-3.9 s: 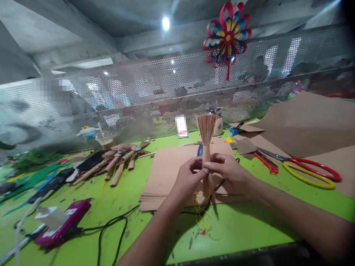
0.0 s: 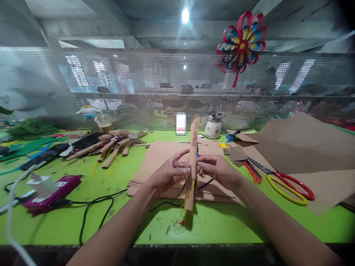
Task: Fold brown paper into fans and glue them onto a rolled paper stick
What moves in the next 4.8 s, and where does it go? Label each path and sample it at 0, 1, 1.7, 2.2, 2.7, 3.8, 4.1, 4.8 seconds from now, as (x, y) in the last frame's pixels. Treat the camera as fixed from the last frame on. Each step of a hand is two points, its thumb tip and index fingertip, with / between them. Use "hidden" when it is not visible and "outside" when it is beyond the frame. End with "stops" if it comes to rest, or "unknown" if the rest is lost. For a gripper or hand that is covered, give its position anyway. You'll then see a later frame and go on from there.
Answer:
rolled paper stick with folded fans and yellow string: (193, 161) (189, 156) (189, 156) (190, 156) (190, 155) (187, 159) stops
left hand: (191, 172)/(191, 151) (191, 167)/(190, 153) (190, 166)/(188, 155) (191, 165)/(188, 153) (191, 164)/(187, 152) (187, 164)/(188, 151) (185, 164)/(188, 150) (188, 167)/(190, 150)
right hand: (199, 166)/(195, 165) (191, 170)/(196, 170) (190, 170)/(195, 171) (190, 171)/(195, 173) (190, 171)/(195, 172) (194, 169)/(196, 174) (199, 163)/(194, 174) (193, 173)/(187, 176)

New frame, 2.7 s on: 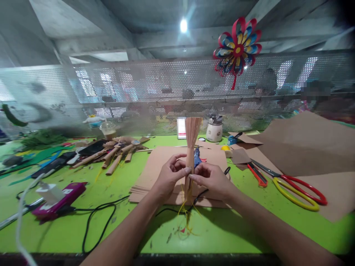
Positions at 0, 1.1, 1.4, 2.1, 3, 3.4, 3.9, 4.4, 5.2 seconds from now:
rolled paper stick with folded fans and yellow string: (190, 160) (187, 163) (186, 163) (187, 163) (189, 161) (189, 162) (199, 156) (197, 159) (196, 159)
left hand: (190, 169)/(187, 156) (186, 169)/(187, 156) (184, 170)/(187, 154) (187, 172)/(189, 155) (186, 171)/(190, 157) (181, 163)/(189, 157) (187, 179)/(195, 162) (197, 169)/(201, 165) (195, 170)/(199, 170)
right hand: (190, 176)/(196, 177) (194, 174)/(196, 179) (198, 168)/(194, 179) (192, 179)/(187, 181) (191, 180)/(182, 174) (190, 179)/(183, 175) (199, 164)/(196, 167) (194, 170)/(191, 169) (191, 172)/(191, 175)

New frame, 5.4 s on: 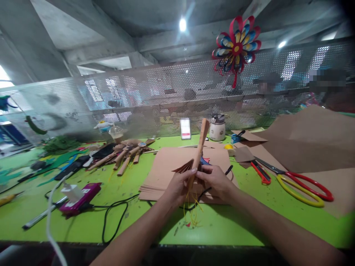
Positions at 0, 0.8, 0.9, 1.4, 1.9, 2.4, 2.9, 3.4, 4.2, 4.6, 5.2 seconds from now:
rolled paper stick with folded fans and yellow string: (197, 159) (203, 149) (197, 151) (189, 154) (180, 154) (175, 155) (182, 157) (173, 157) (169, 158) stops
left hand: (198, 170)/(201, 168) (187, 162)/(186, 162) (191, 163)/(191, 162) (202, 169)/(192, 164) (189, 163)/(186, 162) (180, 160)/(171, 156) (186, 163)/(177, 155) (176, 159)/(168, 152) (160, 151)/(157, 153) (192, 154)/(187, 166) (198, 164)/(196, 173)
right hand: (195, 172)/(192, 173) (200, 163)/(203, 165) (197, 167)/(200, 168) (197, 171)/(197, 172) (188, 177)/(193, 171) (201, 165)/(201, 166) (215, 150)/(213, 154) (204, 162)/(201, 164) (203, 164)/(203, 168) (209, 156)/(215, 172) (198, 180)/(197, 188)

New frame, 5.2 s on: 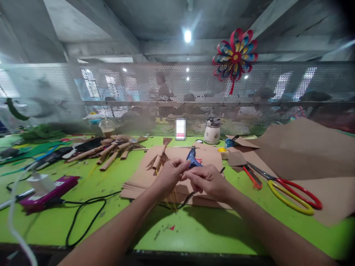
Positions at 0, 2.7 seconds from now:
right hand: (188, 177)/(185, 187) (213, 145)/(209, 155)

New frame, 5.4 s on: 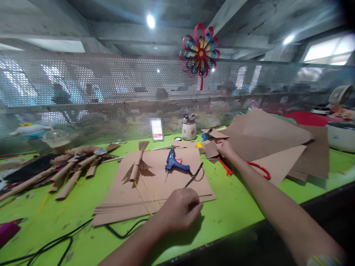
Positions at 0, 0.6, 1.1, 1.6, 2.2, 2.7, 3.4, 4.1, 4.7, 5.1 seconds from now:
long brown paper strip: hidden hidden hidden hidden (170, 116) (187, 163) (185, 153) (191, 160) (195, 162) (193, 163)
left hand: (200, 207)/(196, 213) (199, 208)/(195, 213) (200, 213)/(197, 216) (202, 211)/(199, 216) (199, 196)/(197, 201) (171, 163)/(180, 167) (159, 158)/(167, 159) (168, 164)/(167, 165) (165, 163)/(166, 163) (165, 168)/(164, 167)
right hand: (216, 145)/(217, 142) (206, 138)/(206, 136) unknown

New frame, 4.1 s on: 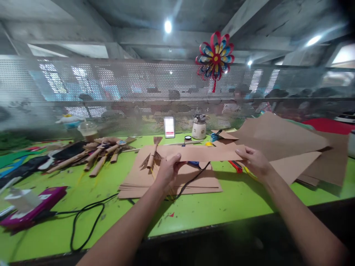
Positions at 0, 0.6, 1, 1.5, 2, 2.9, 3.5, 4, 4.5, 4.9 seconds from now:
long brown paper strip: (201, 153) (204, 155) (203, 156) (201, 146) (182, 159) (175, 150) (176, 159) (176, 157) stops
left hand: (181, 154)/(180, 155) (178, 153)/(179, 154) (178, 157)/(177, 156) (173, 148)/(183, 150) (186, 158)/(189, 156) (189, 157)/(200, 169) (200, 173)/(202, 183) (202, 172)/(204, 184) (198, 167)/(205, 177) (198, 166)/(204, 175)
right hand: (235, 152)/(234, 149) (243, 157)/(244, 159) (240, 157)/(242, 161) (229, 155)/(231, 157) (208, 172)/(201, 158) (195, 167)/(198, 175) (194, 169)/(200, 176) (195, 169)/(201, 175) (197, 166)/(200, 167) (197, 165)/(200, 169)

